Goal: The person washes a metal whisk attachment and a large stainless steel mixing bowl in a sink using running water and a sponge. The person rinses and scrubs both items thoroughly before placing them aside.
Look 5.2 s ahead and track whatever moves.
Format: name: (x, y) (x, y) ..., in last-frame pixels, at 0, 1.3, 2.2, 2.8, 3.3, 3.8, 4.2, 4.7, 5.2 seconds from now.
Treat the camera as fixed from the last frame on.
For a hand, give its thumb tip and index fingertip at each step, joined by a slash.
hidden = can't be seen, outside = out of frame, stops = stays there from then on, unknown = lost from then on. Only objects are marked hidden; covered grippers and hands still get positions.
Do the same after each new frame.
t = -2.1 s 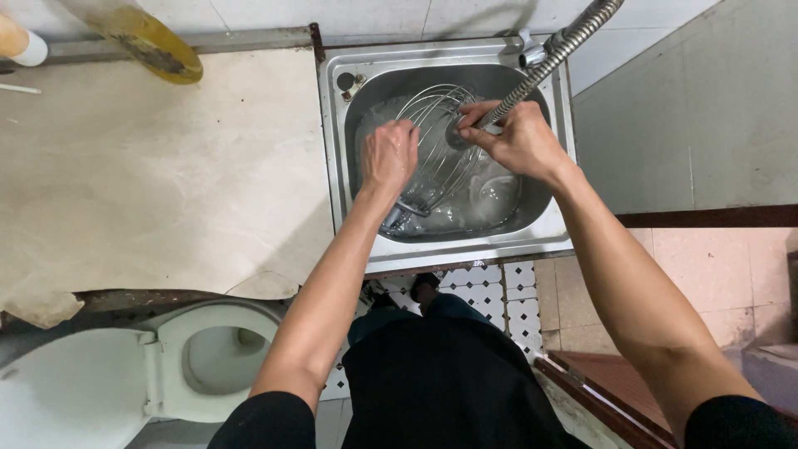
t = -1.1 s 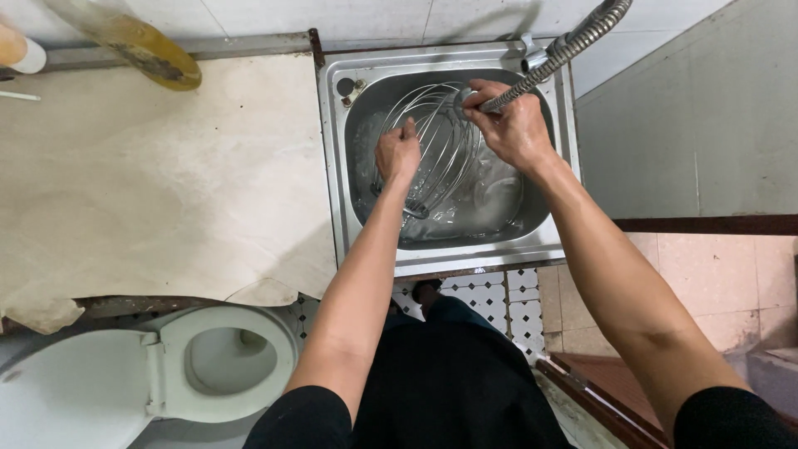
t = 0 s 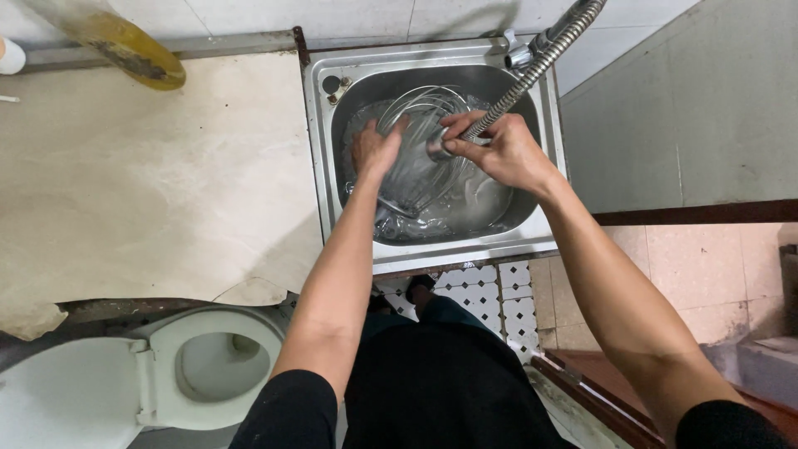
metal whisk attachment: (421, 152) (426, 147) (426, 152) (435, 167) (413, 136) (401, 122) (408, 130) (407, 128) (388, 140)
flexible faucet spray hose: (521, 85) (554, 77) (547, 80) (568, 84) (559, 76) (536, 64) stops
chrome faucet handle: (516, 52) (516, 52) (516, 52) (516, 52) (516, 52) (522, 42) (516, 35) (520, 57) (520, 57)
left hand: (406, 123)/(378, 121) (467, 189)/(444, 139) (457, 137)/(459, 126) (467, 147)/(452, 131) (403, 106)/(413, 143) (346, 93)/(352, 140) (356, 105)/(361, 146) (338, 96)/(350, 153) (280, 129)/(317, 176)
right hand: (450, 147)/(446, 140) (490, 147)/(485, 139) (489, 146)/(488, 138) (516, 150)/(511, 141) (502, 155)/(494, 137) (509, 59)/(514, 22) (511, 56)/(508, 18) (501, 138)/(496, 137) (480, 171)/(460, 181)

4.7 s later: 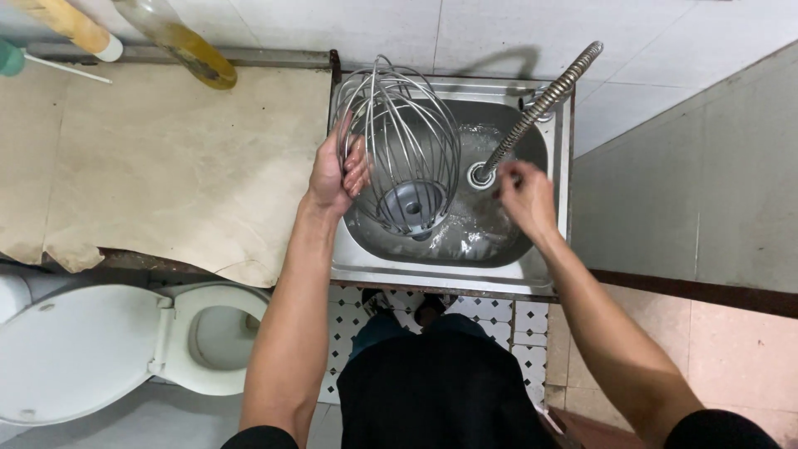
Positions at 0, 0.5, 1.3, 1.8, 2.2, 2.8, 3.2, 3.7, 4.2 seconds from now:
metal whisk attachment: (399, 150) (383, 158) (481, 295) outside outside outside outside outside outside
left hand: (341, 113)/(343, 163) (288, 133)/(313, 179) (411, 197)/(419, 182) (622, 366)/(625, 335) outside outside outside outside outside
right hand: (503, 175)/(501, 173) (466, 201)/(449, 208) (558, 318)/(578, 314) outside outside outside outside outside outside

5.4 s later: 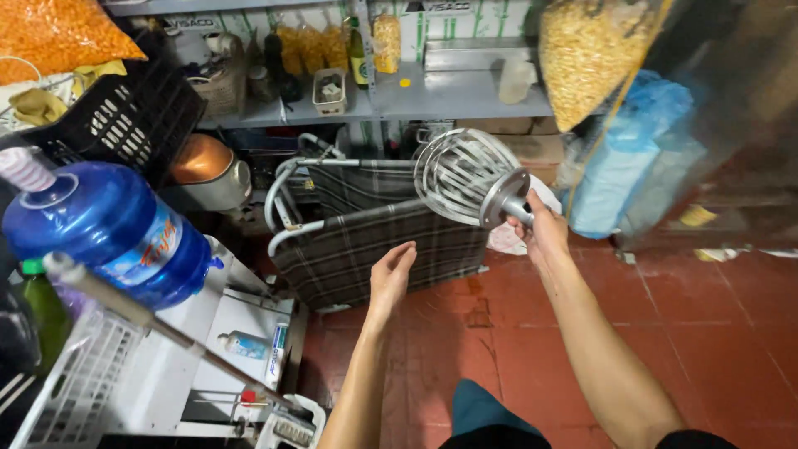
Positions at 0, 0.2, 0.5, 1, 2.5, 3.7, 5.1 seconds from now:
metal whisk attachment: (471, 178) (453, 127) (432, 107) (425, 85) hidden hidden hidden
left hand: (411, 252)/(412, 243) (400, 198)/(402, 194) (409, 135)/(409, 136) (397, 115)/(395, 120) outside unknown
right hand: (531, 191)/(521, 198) (487, 145)/(482, 151) (451, 122)/(451, 124) (426, 106)/(435, 103) outside unknown

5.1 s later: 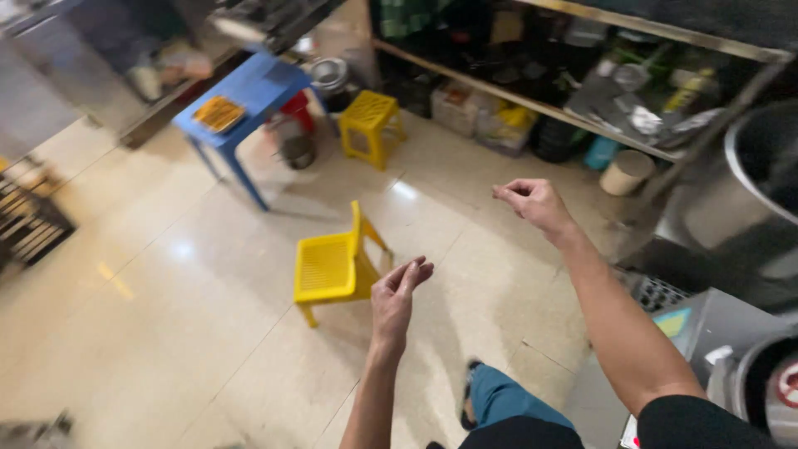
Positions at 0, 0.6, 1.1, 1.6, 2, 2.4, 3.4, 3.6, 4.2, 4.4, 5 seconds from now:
large stainless steel mixing bowl: hidden hidden outside outside outside outside outside (520, 27) (477, 252) (482, 342) outside
left hand: (414, 266)/(421, 259) (573, 90)/(580, 84) outside outside outside outside outside outside (551, 163)/(580, 185) (584, 253)/(613, 288) outside
right hand: (495, 191)/(497, 199) (595, 63)/(587, 74) outside/(555, 6) outside outside outside (520, 16)/(536, 15) (488, 78)/(501, 82) (398, 308)/(395, 317) (393, 403)/(386, 413) outside

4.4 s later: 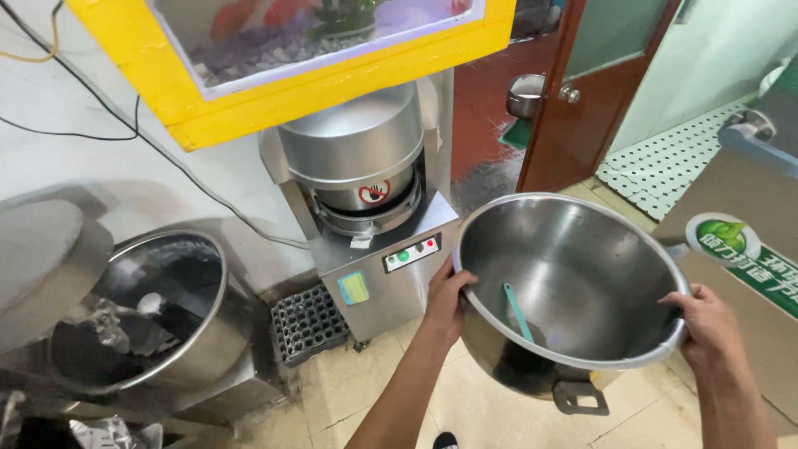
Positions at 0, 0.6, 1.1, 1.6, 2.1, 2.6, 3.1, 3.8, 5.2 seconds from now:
large stainless steel mixing bowl: (570, 293) (583, 171) (611, 112) (687, 82) (749, 53) (791, 34) outside outside outside
teal silicone spatula: (519, 314) (519, 314) (519, 314) (519, 314) (519, 314) (519, 314) (519, 314) (519, 314) outside
left hand: (473, 278)/(471, 247) (530, 150)/(527, 131) (565, 90)/(564, 79) (645, 49)/(648, 41) (718, 6)/outside outside outside outside outside
right hand: (664, 297)/(674, 293) (652, 172)/(659, 167) (676, 101)/(683, 96) (749, 67)/(758, 64) outside outside outside outside outside

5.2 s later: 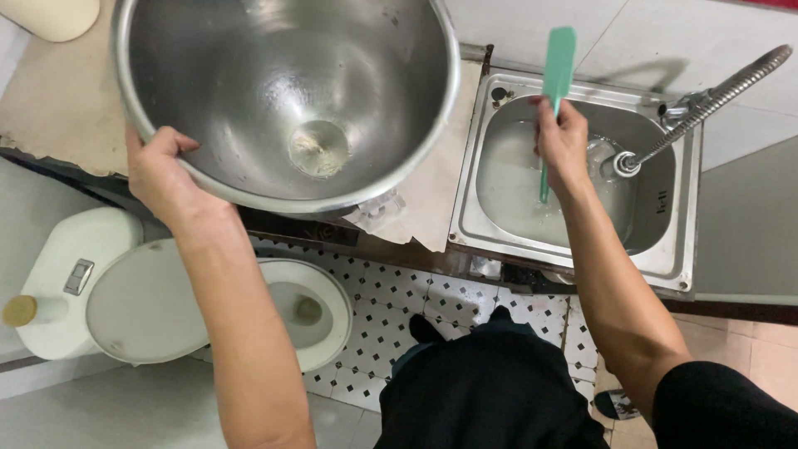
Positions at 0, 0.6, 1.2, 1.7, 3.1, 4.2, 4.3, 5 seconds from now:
large stainless steel mixing bowl: (287, 94) (286, 114) stops
teal silicone spatula: (554, 106) (540, 180) (532, 163) (513, 174) (515, 172) (534, 181) (526, 179) (536, 193)
grey mesh scrubbing cloth: (601, 162) (601, 162) (601, 162) (552, 171) (556, 175) (550, 192) (546, 185) (540, 179)
left hand: (186, 143)/(154, 91) (272, 144)/(247, 113) (536, 187)/(535, 183) (509, 174)/(518, 184) (515, 182)/(516, 177) (525, 185)/(524, 189) (518, 182)/(522, 191) (523, 181)/(530, 203)
right hand: (543, 101)/(529, 104) (542, 173)/(526, 173) (545, 159)/(532, 161) (553, 183)/(549, 165) (554, 165)/(551, 167) (553, 169)/(556, 168) (548, 176)/(550, 177) (532, 167)/(542, 169)

